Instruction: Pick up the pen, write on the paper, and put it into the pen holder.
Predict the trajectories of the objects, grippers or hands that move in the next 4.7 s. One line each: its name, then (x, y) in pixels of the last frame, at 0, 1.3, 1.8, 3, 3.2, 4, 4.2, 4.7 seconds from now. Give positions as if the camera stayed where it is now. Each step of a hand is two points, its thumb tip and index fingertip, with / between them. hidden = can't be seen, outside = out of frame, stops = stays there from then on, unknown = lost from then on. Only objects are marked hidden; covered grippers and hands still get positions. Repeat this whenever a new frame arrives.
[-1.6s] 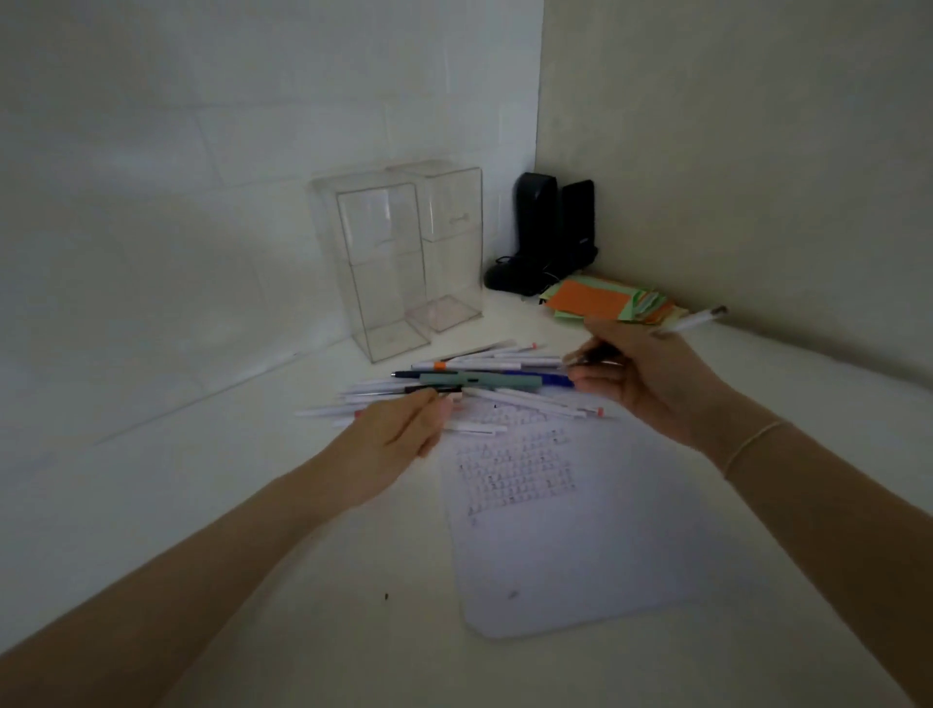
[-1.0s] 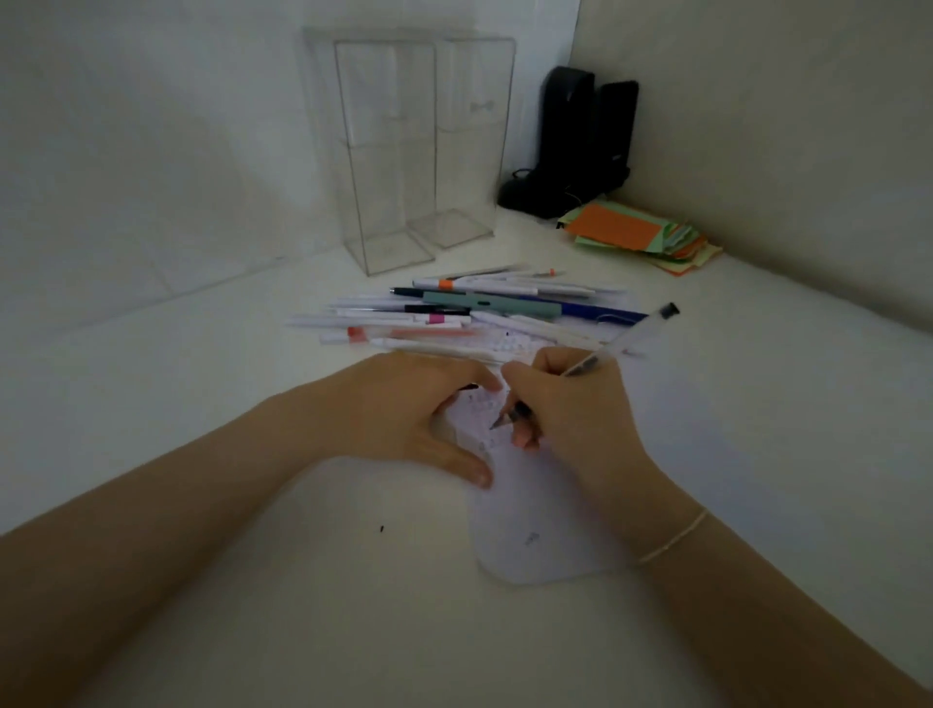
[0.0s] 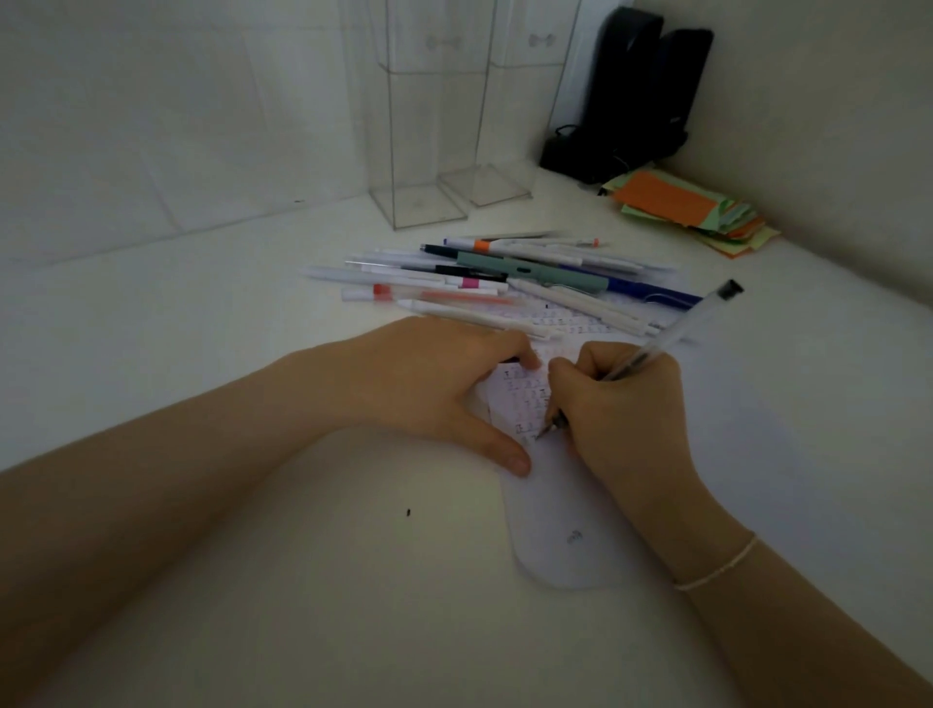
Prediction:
clear gel pen with black cap: (641, 358) (634, 362) (584, 368) (579, 97) (573, 83) outside (509, 5) (457, 164)
clear pen holder lid: (434, 32) (434, 32) (434, 32) (434, 32) (446, 11) outside outside outside
left hand: (538, 469)/(552, 364) (514, 360)/(518, 357) (521, 360)/(519, 380) (438, 75)/outside (453, 72)/outside outside outside outside
right hand: (561, 365)/(577, 406) (589, 314)/(576, 344) (588, 290)/(525, 345) (574, 68)/(552, 47) (565, 58)/(554, 29) outside outside (465, 77)/(459, 91)

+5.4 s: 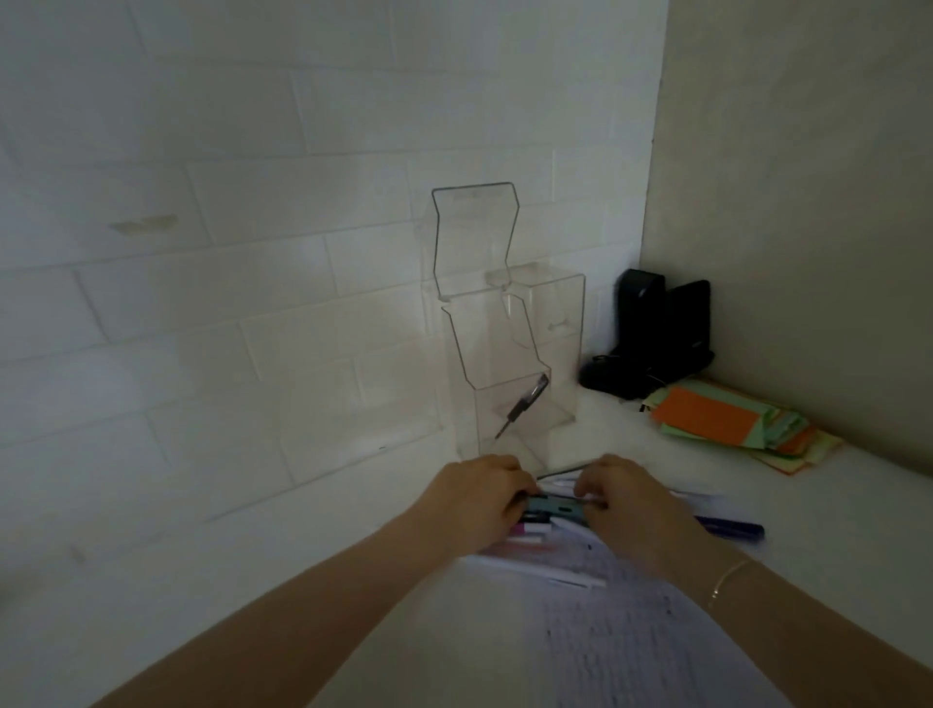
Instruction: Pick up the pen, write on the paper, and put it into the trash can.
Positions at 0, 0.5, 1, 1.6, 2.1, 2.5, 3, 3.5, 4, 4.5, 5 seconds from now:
green fountain pen: (557, 508) (567, 433) (615, 458) (689, 596) (677, 638) (675, 650) (669, 634) (675, 633) (672, 631) (687, 649) (619, 641)
left hand: (529, 492)/(544, 480) (554, 441)/(552, 407) (597, 479)/(583, 505) (565, 598)/(533, 591) (575, 625)/(536, 624) (575, 626)/(536, 622) (575, 625)/(537, 622) (576, 627)/(538, 622) (573, 626)/(534, 623) (574, 628)/(546, 632) (569, 635)/(553, 644)
right hand: (588, 497)/(572, 495) (572, 443)/(579, 443) (564, 445)/(574, 460) (592, 587)/(620, 610) (595, 621)/(617, 665) (577, 611)/(596, 645) (594, 619)/(627, 681) (609, 644)/(631, 682) (612, 644)/(638, 687) (618, 594)/(616, 610) (598, 579)/(576, 615)

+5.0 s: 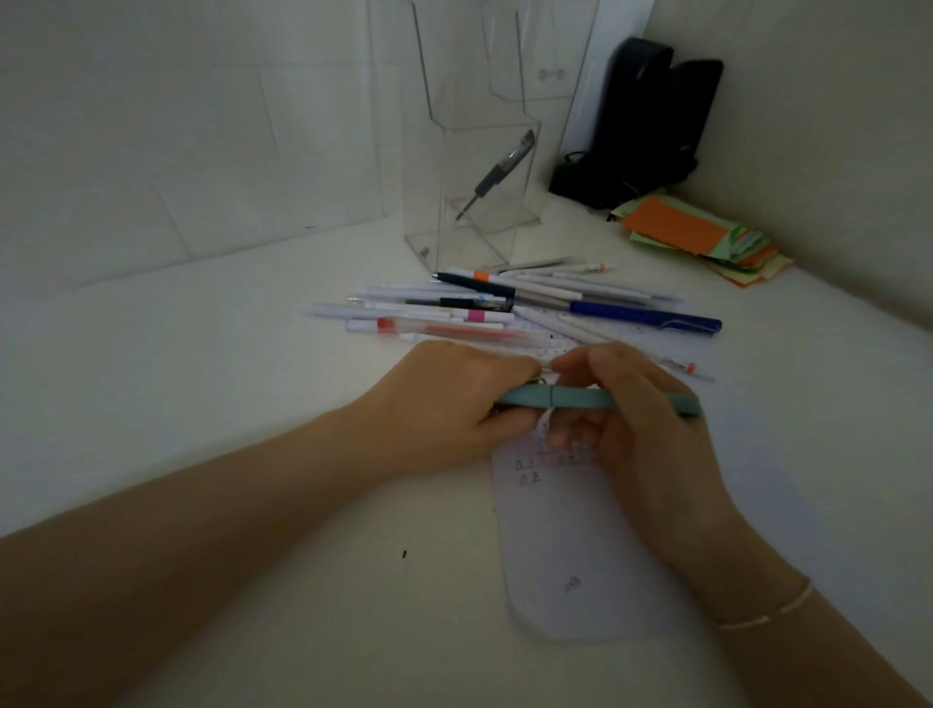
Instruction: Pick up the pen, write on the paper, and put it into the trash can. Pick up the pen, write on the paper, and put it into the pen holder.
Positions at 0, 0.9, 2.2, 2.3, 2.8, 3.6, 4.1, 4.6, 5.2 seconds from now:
green fountain pen: (601, 399) outside hidden hidden hidden hidden hidden hidden hidden
white click pen with red band: (583, 330) hidden hidden hidden (613, 334) (757, 251) (775, 265) (649, 404) (643, 410)
left hand: (538, 401)/(520, 410) outside (808, 356)/(866, 353) (646, 330)/(691, 322) (540, 347)/(541, 341) (681, 352)/(636, 383) (661, 345)/(655, 347) (545, 542)/(565, 381) (543, 538)/(564, 381)
right hand: (586, 342)/(556, 377) outside outside (861, 344)/(812, 300) (633, 397)/(648, 369) (838, 100)/(806, 203) (683, 210)/(690, 291) (569, 391)/(574, 431) (568, 401)/(583, 436)

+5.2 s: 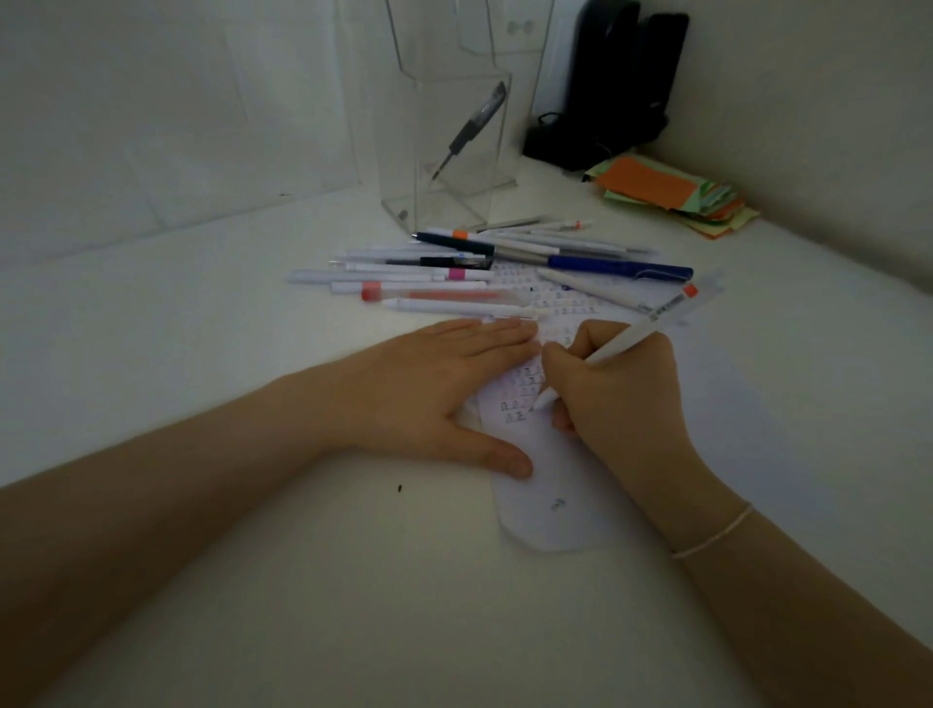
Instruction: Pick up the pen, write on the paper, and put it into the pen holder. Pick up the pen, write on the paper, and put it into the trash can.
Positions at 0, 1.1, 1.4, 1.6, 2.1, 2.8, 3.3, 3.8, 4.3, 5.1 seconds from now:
white click pen with red band: (620, 343) (645, 336) (600, 335) (598, 321) (565, 303) (584, 119) (626, 102) (564, 68) (529, 153) (529, 153)
clear pen holder lid: (513, 23) (513, 23) (513, 23) (513, 23) (513, 23) outside outside outside outside outside
left hand: (530, 464)/(545, 326) (537, 432)/(559, 337) (526, 362)/(537, 354) (523, 355)/(537, 345) (527, 352)/(535, 340) (535, 63)/outside outside outside outside (501, 232)/(512, 230)
right hand: (550, 343)/(565, 376) (547, 314)/(561, 353) (593, 266)/(550, 316) (712, 228)/(602, 300) (635, 171)/(589, 275) (586, 58)/(569, 66) (634, 35)/(623, 34) (554, 36)/(578, 38) (521, 44)/(552, 42) (579, 238)/(565, 238)

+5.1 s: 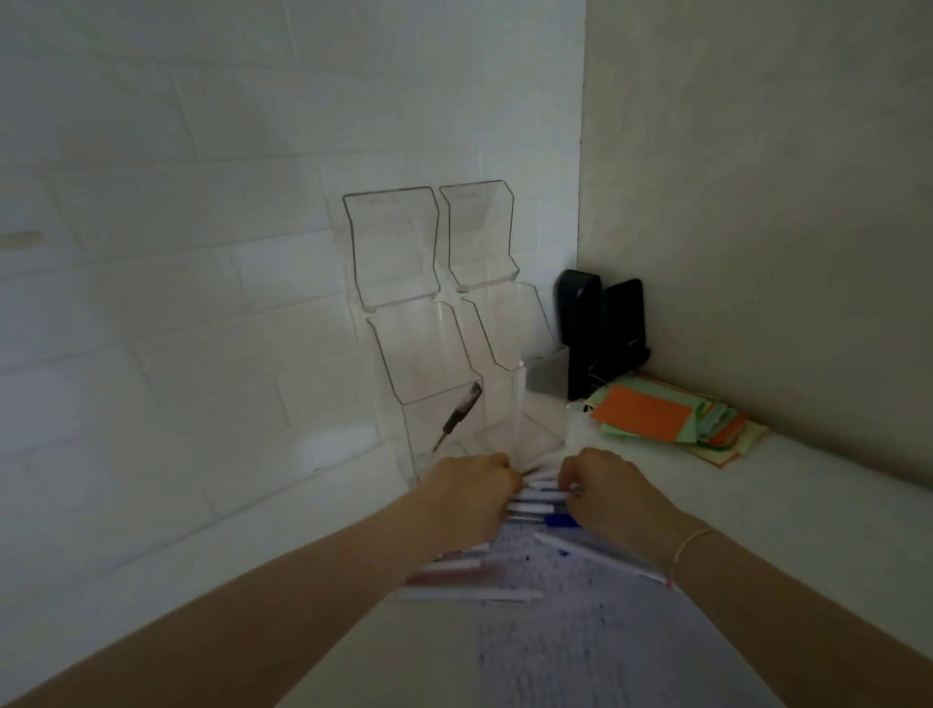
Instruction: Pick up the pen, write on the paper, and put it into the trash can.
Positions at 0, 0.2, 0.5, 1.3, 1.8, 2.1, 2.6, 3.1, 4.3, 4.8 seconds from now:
white marker with orange band: (531, 508) (531, 508) (523, 514) (541, 459) (561, 492) (604, 603) (598, 631) (598, 625) (594, 640) (554, 629)
left hand: (496, 495)/(509, 486) (498, 484)/(503, 479) (487, 495)/(487, 495) (507, 467)/(510, 478) (535, 503)/(532, 517) (487, 590)/(473, 588) (508, 630)/(476, 635) (509, 631)/(478, 631) (503, 644)/(501, 607) (504, 657)/(508, 621)
right hand: (574, 489)/(563, 485) (569, 491)/(558, 487) (544, 500)/(539, 503) (574, 435)/(574, 437) (522, 462)/(529, 501) (520, 594)/(529, 605) (547, 639)/(549, 673) (548, 635)/(570, 668) (553, 587)/(529, 624) (531, 604)/(498, 633)

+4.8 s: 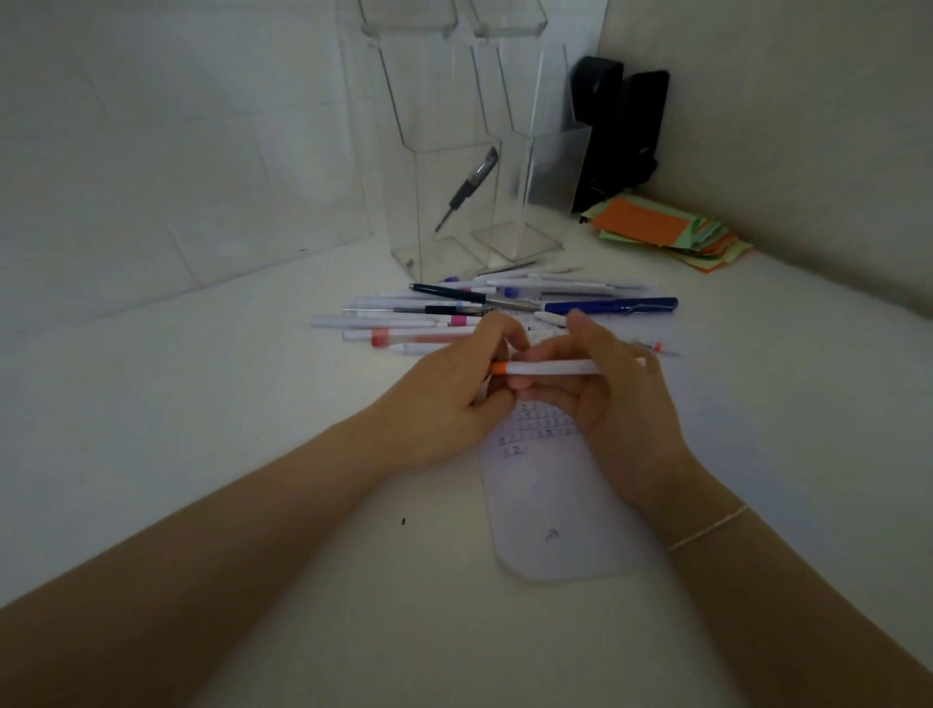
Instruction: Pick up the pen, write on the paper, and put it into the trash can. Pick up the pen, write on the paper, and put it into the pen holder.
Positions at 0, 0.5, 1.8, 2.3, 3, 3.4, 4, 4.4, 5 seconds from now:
white marker with orange band: (561, 366) (532, 377) outside hidden hidden hidden hidden hidden hidden
plain white click pen: hidden hidden hidden hidden (506, 348) (506, 309) (571, 296) (621, 278) (619, 365)
left hand: (515, 386)/(523, 355) (512, 390)/(525, 344) outside (807, 314)/(862, 319) (488, 353)/(495, 347) (508, 312)/(511, 321) (546, 330)/(570, 350) (499, 328)/(514, 330) (512, 377)/(528, 363)
right hand: (560, 322)/(523, 350) (526, 342)/(503, 366) outside outside (525, 347)/(521, 324) (534, 271)/(533, 282) (601, 195)/(609, 214) (581, 247)/(553, 301) (547, 373)/(564, 407)

